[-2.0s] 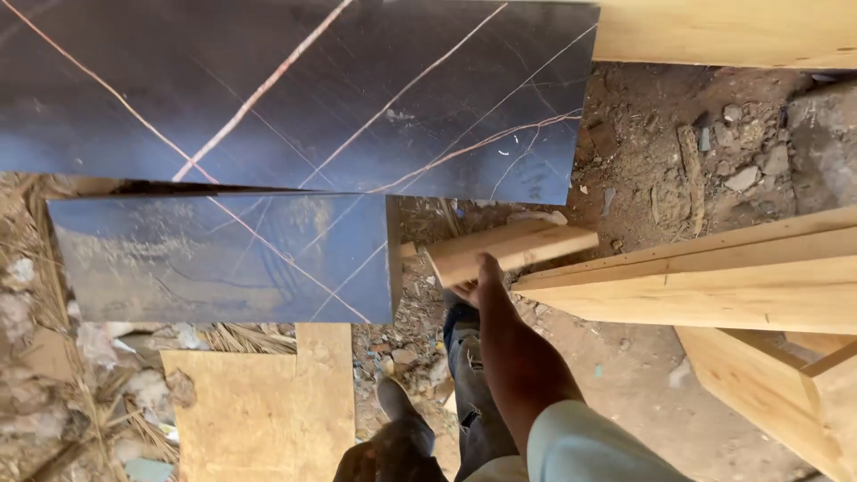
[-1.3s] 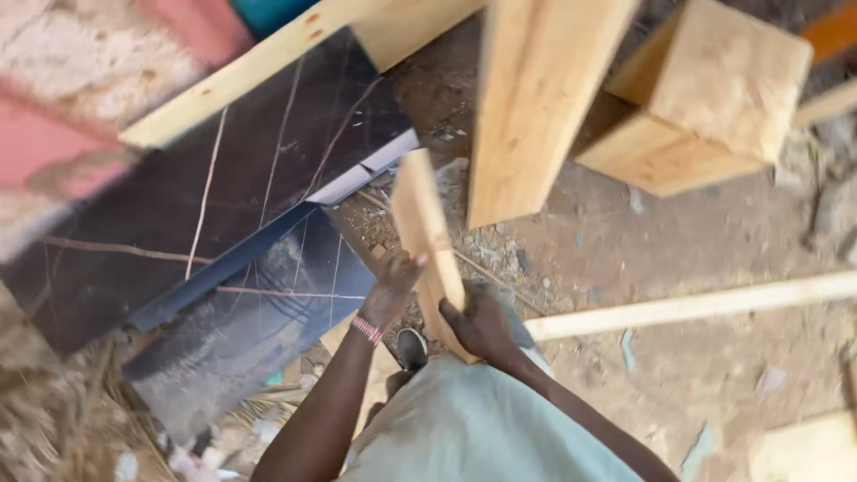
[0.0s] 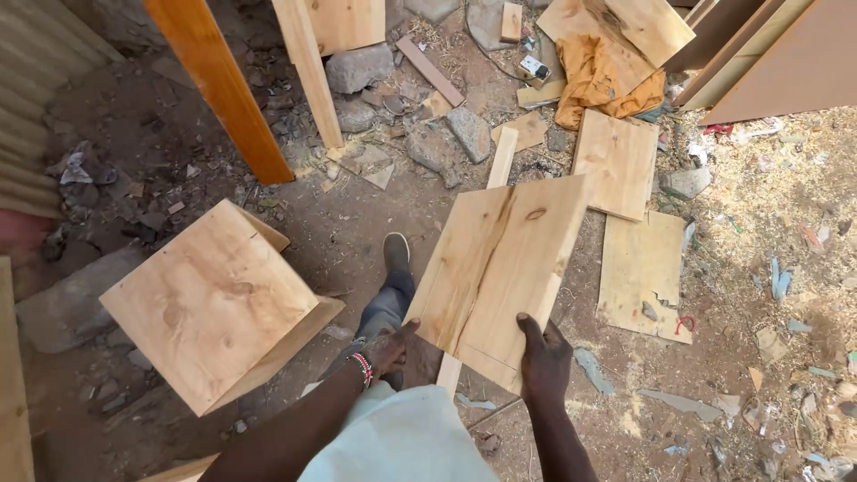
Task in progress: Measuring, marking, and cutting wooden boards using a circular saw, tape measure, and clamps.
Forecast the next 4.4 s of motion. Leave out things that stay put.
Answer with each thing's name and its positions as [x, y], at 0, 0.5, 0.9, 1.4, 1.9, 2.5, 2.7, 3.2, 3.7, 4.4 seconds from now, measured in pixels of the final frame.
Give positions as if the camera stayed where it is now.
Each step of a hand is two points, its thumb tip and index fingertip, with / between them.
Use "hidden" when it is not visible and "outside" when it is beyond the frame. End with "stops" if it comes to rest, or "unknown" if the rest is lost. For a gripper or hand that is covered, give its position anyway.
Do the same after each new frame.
pine board with dark bark seam: [498, 278] [479, 131] [449, 66] [366, 53] [346, 62] [326, 58] [329, 34] [331, 36] [325, 14] [327, 23]
left hand: [412, 316]/[407, 339] [401, 75]/[402, 88] [418, 4]/[421, 18] outside/[363, 26] outside/[336, 23] outside outside outside outside [476, 19]/[470, 27]
right hand: [520, 312]/[515, 321] [529, 64]/[527, 70] outside outside outside outside outside outside outside/[437, 14] [515, 109]/[511, 117]

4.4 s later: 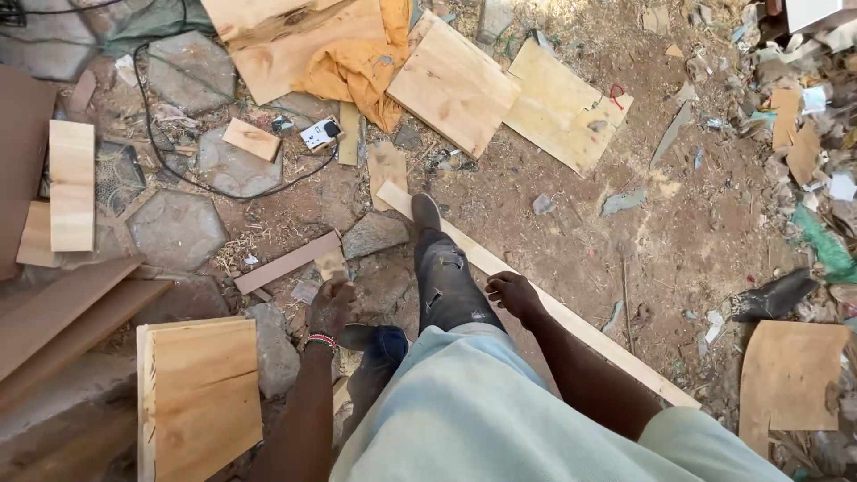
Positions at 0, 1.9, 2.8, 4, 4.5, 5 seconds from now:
square pine board with small knots: [453, 84] [464, 36] hidden outside outside outside
left hand: [354, 282]/[350, 281] [536, 223]/[528, 219] [400, 249]/[394, 246] outside outside outside
right hand: [485, 281]/[483, 280] [478, 58]/[479, 74] [563, 108]/[568, 106] outside outside outside

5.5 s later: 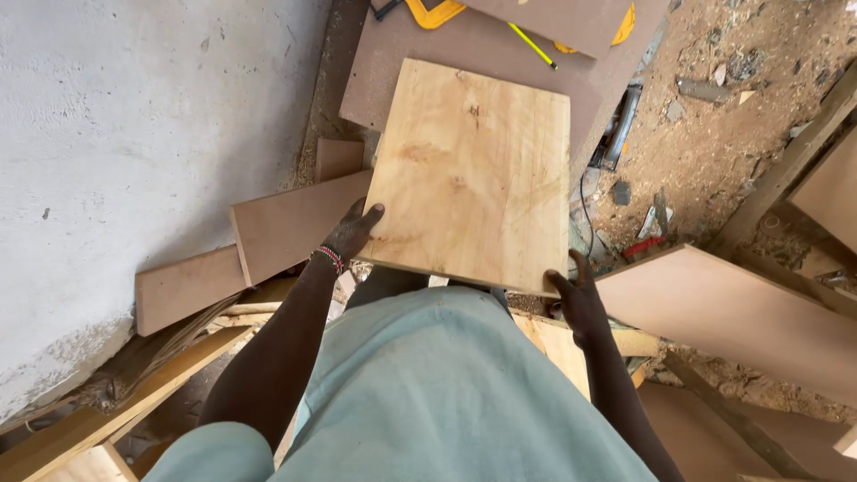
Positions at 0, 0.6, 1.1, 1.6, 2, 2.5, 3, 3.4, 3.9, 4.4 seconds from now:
square pine board with small knots: [471, 177] [546, 58] outside outside outside [535, 101] [463, 196] [461, 191] [472, 200] [450, 142]
left hand: [386, 200]/[376, 196] outside outside outside outside [424, 10]/[414, 38] [379, 239]/[368, 240] [380, 236]/[368, 241] [370, 251]/[387, 262] [362, 167]/[362, 195]
right hand: [548, 271]/[567, 251] [702, 52]/[710, 31] outside outside outside [705, 99]/[687, 109] [529, 292]/[539, 287] [522, 291]/[532, 285] [502, 238]/[489, 225] [483, 226]/[495, 211]

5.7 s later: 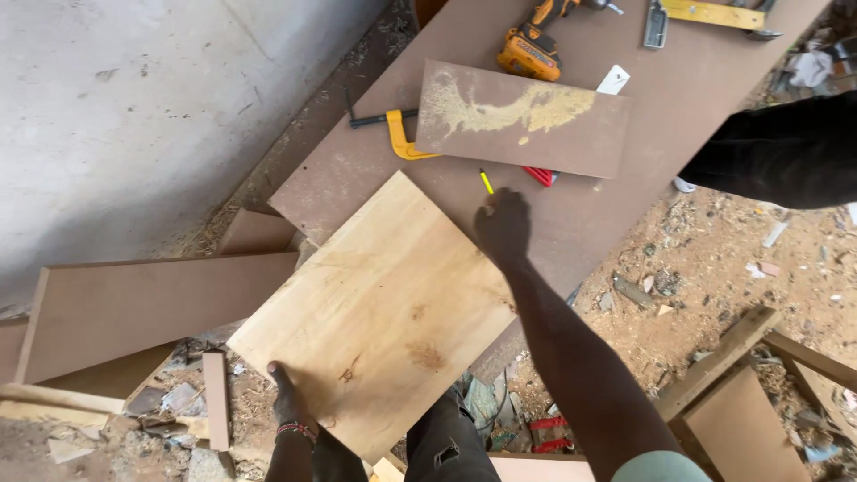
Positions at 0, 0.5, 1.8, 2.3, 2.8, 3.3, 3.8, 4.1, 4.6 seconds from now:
square pine board with small knots: [378, 315] [412, 294] [432, 273] [413, 278] [417, 274] [426, 278] [417, 300] stops
yellow pencil: [487, 185] [516, 195] [597, 126] [490, 87] [553, 173] [529, 303] [488, 343] [496, 470] outside
brown MDF offcut with pale patch: [522, 119] [522, 119] [618, 84] stops
black and orange tape measure: hidden hidden [504, 98] [487, 96] [540, 182] [515, 307] [480, 358] outside outside
left hand: [267, 362]/[291, 395] [330, 338]/[346, 377] [379, 352]/[367, 400] [382, 361]/[346, 369] [375, 343]/[370, 347] [378, 346]/[367, 364] [335, 377]/[358, 341] [417, 404]/[415, 398] [472, 464]/[482, 453]
right hand: [491, 212]/[492, 204] [525, 211]/[532, 201] [608, 94]/[591, 104] [478, 106]/[510, 74] [530, 182]/[554, 180] [509, 306]/[517, 314] [470, 361]/[474, 346] outside outside

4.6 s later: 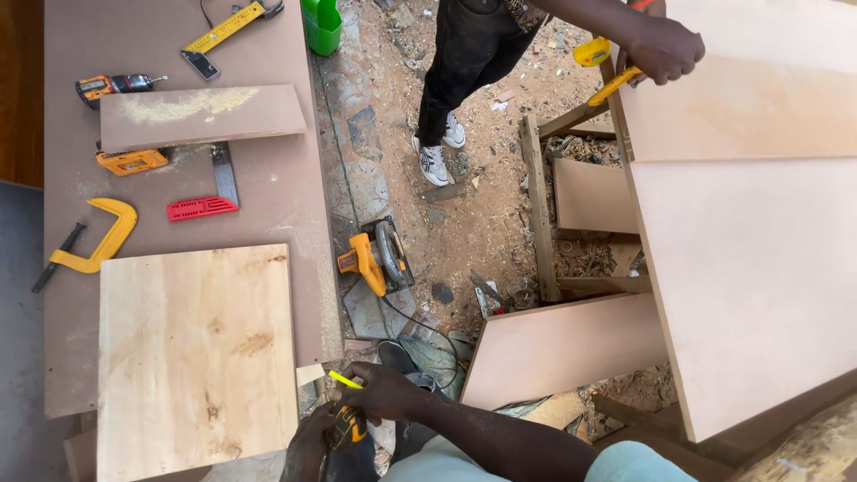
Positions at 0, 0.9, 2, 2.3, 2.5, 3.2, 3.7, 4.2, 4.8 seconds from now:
yellow pencil: [345, 380] [284, 234] [257, 301] [268, 357] [270, 351] [247, 371] [286, 355] stops
black and orange tape measure: [348, 426] [282, 451] [298, 453] [296, 449] [296, 446] stops
left hand: [333, 416]/[345, 402] [299, 433]/[293, 432] [290, 440]/[301, 443] [290, 438]/[301, 440] [291, 439]/[301, 438] stops
right hand: [332, 397]/[343, 395] [285, 247]/[287, 250] [242, 316]/[236, 320] [261, 382]/[260, 380] [272, 383]/[269, 378] [248, 393]/[243, 376] [273, 388]/[270, 387] [283, 385]/[276, 389] [284, 383]/[278, 386]

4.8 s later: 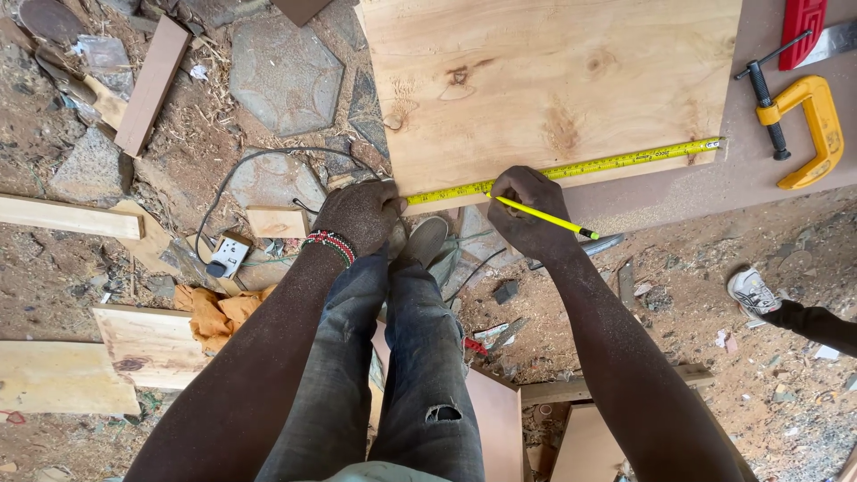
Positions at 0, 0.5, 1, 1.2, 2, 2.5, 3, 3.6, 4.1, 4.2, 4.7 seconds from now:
yellow pencil: [544, 216] [544, 213] [542, 212] [552, 274] [499, 183] [693, 7] outside outside outside outside outside
black and orange tape measure: [387, 209] [387, 208] [384, 209] [379, 211] outside outside outside outside outside stops
left hand: [399, 202]/[397, 203] [399, 201]/[396, 205] [398, 201]/[397, 205] [404, 195]/[402, 204] outside outside outside outside outside outside outside
right hand: [494, 198]/[495, 193] [493, 199]/[495, 194] [493, 205]/[495, 198] [503, 257]/[503, 255] [442, 162]/[448, 169] outside outside outside outside outside outside

